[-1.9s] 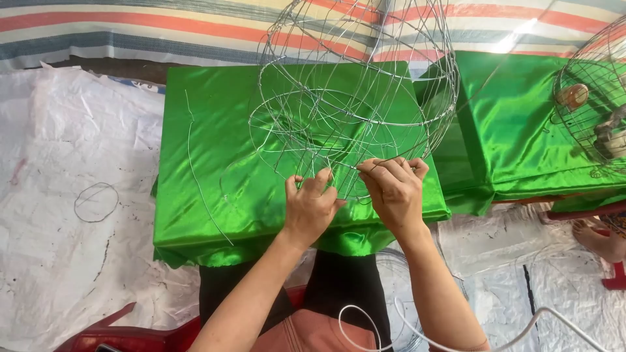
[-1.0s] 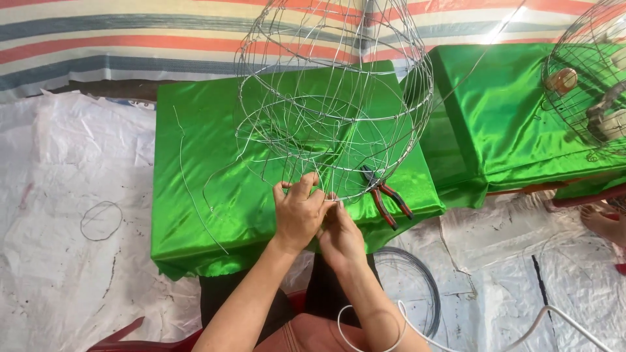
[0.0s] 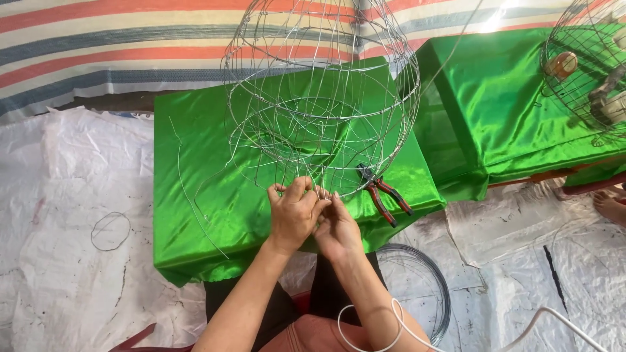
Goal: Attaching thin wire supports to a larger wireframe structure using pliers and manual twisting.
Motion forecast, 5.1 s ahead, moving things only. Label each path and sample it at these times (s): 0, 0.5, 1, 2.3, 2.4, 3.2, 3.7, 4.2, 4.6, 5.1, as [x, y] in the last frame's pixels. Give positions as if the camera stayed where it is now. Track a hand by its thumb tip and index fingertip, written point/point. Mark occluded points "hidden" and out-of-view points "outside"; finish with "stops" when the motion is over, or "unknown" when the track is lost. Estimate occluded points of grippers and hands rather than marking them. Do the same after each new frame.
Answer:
dome-shaped wire frame: [323, 90] [318, 92] [314, 93] [315, 88] [315, 89] [313, 86] stops
long thin wire strand: [423, 90] [422, 93] [401, 98] [396, 80] [378, 81] [366, 96] [371, 90] [383, 84] [406, 84] [396, 85]
right hand: [335, 192]/[327, 194] [335, 190]/[325, 188] [341, 212]/[337, 203] [341, 137]/[308, 142] [334, 147]/[300, 157] [344, 143]/[340, 136] [329, 148]/[326, 147] [349, 141]/[334, 138] [346, 148]/[333, 148] [338, 194]/[353, 153]

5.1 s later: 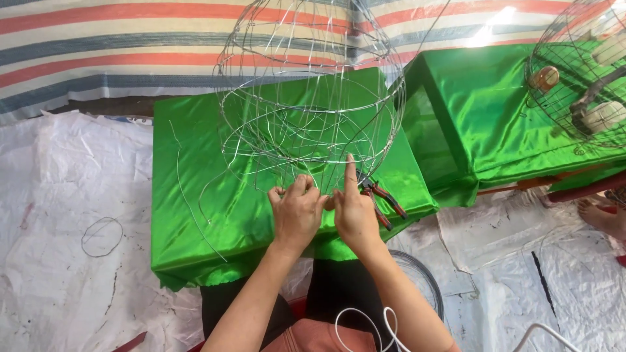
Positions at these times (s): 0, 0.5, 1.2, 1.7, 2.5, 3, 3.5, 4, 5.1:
long thin wire strand: [391, 93] [363, 93] [390, 95] [410, 94] [388, 101] [398, 111] [397, 113] [389, 121] [379, 120]
left hand: [328, 198]/[314, 201] [320, 195]/[314, 200] [326, 200]/[318, 205] [328, 203]/[322, 205] [334, 202]/[323, 203] [328, 199]/[321, 200] [326, 203]/[325, 192] [333, 203]/[323, 195] [331, 202]/[322, 202]
right hand: [337, 196]/[351, 157] [332, 177]/[336, 143] [342, 185]/[352, 198] [350, 188]/[342, 197] [346, 195]/[351, 213] [342, 215]/[335, 229] [359, 204]/[350, 210] [357, 200]/[349, 202] [332, 209]/[329, 206]

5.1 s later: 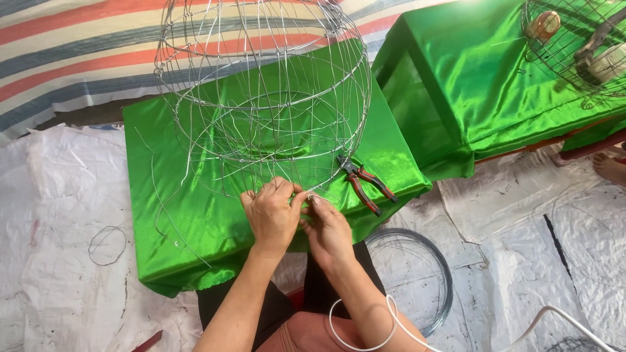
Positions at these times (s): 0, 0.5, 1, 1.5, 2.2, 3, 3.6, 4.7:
dome-shaped wire frame: [266, 86] [268, 104] [270, 107] [269, 106] [267, 96] [267, 82] [273, 93] [276, 93]
red-handled pliers: [363, 182] [363, 182] [363, 182] [361, 176] [362, 177] [390, 200] [357, 251] [347, 231]
long thin wire strand: [352, 98] hidden hidden hidden hidden hidden hidden [421, 97]
left hand: [309, 193]/[299, 195] [303, 203]/[298, 201] [301, 201]/[297, 200] [299, 200]/[296, 198] [299, 199]/[296, 197] [300, 201]/[298, 199] [306, 208]/[303, 207] [307, 213]/[303, 212]
right hand: [313, 199]/[310, 197] [307, 194]/[303, 204] [325, 210]/[320, 203] [367, 197]/[373, 194] [364, 197]/[374, 191] [393, 219]/[389, 219] [374, 284]/[355, 265] [380, 256]/[355, 247]

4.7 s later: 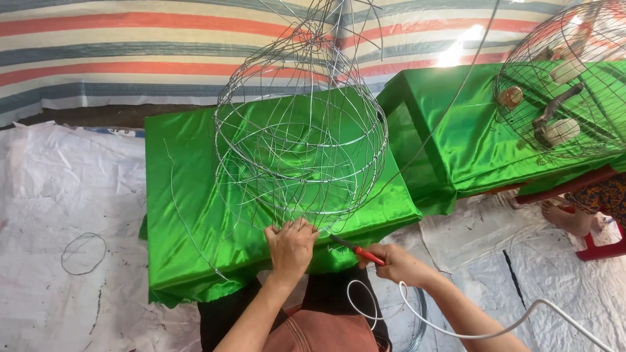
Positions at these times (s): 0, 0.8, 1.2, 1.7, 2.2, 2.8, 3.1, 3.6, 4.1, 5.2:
red-handled pliers: [360, 252] [354, 254] [350, 256] [356, 265] [346, 264] [346, 264] [349, 265] [349, 268] [348, 271] [345, 265]
long thin wire strand: [423, 147] [401, 120] [398, 128] [415, 147] [432, 166] [435, 166] [436, 167] [437, 166] [420, 157] [400, 133]
right hand: [382, 276]/[360, 268] [376, 265]/[373, 258] [370, 272]/[358, 255] [367, 297]/[342, 277] [364, 288]/[338, 274] [354, 282]/[351, 273] [356, 285]/[357, 276] [358, 286]/[352, 275] [361, 300]/[342, 281] [354, 299]/[348, 294]

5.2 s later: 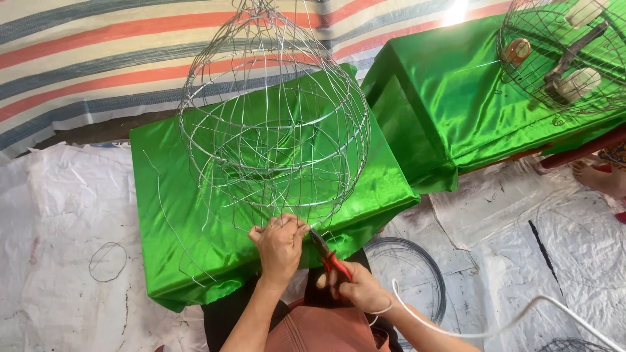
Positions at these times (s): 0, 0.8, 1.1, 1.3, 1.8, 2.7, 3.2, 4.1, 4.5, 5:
dome-shaped wire frame: [275, 117] [298, 108] [304, 103] [299, 110] [304, 161] [336, 194] [278, 83] [275, 160] [301, 160] [293, 164]
red-handled pliers: [330, 260] [324, 302] [319, 282] [326, 290] [371, 250] [419, 255] [434, 208] [418, 176] [428, 228] [384, 255]
left hand: [309, 226]/[302, 235] [307, 199]/[312, 211] [313, 203]/[309, 214] [312, 216]/[306, 226] [299, 260]/[300, 239] [313, 127]/[316, 121] outside [186, 130]/[184, 125] [232, 160]/[204, 134] [302, 156]/[268, 123]
right hand: [345, 294]/[337, 289] [336, 301]/[339, 301] [345, 285]/[316, 279] [358, 310]/[328, 306] [380, 289]/[374, 274] [407, 286]/[407, 257] [419, 221]/[419, 202] [406, 188]/[418, 180] [415, 242]/[415, 225] [374, 275]/[371, 255]

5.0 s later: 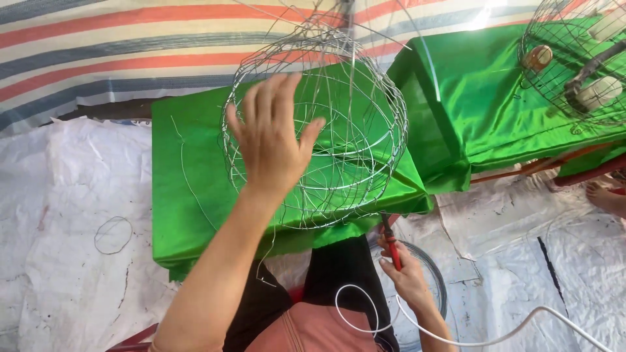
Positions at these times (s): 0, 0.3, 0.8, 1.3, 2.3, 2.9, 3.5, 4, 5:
dome-shaped wire frame: [316, 127] [314, 112] [287, 82] [296, 112] [301, 119] [301, 127] [300, 131] [299, 131] [294, 96]
red-handled pliers: [391, 243] [384, 246] [375, 244] [366, 245] [344, 252] [343, 249] [341, 250] [341, 251] [349, 241]
left hand: [325, 122]/[297, 82] [288, 64]/[295, 43] [205, 35]/[201, 36] [280, 79]/[256, 53] [322, 230]/[316, 215] [324, 226]/[318, 217] [320, 220]/[313, 222] [320, 219]/[316, 223] [305, 195]/[301, 192]
right hand: [380, 262]/[378, 243] [375, 263]/[372, 245] [368, 262]/[363, 245] [360, 267]/[356, 248] [350, 273]/[330, 260] [352, 272]/[335, 260] [351, 269]/[339, 261] [347, 272]/[345, 268] [353, 257]/[345, 241]

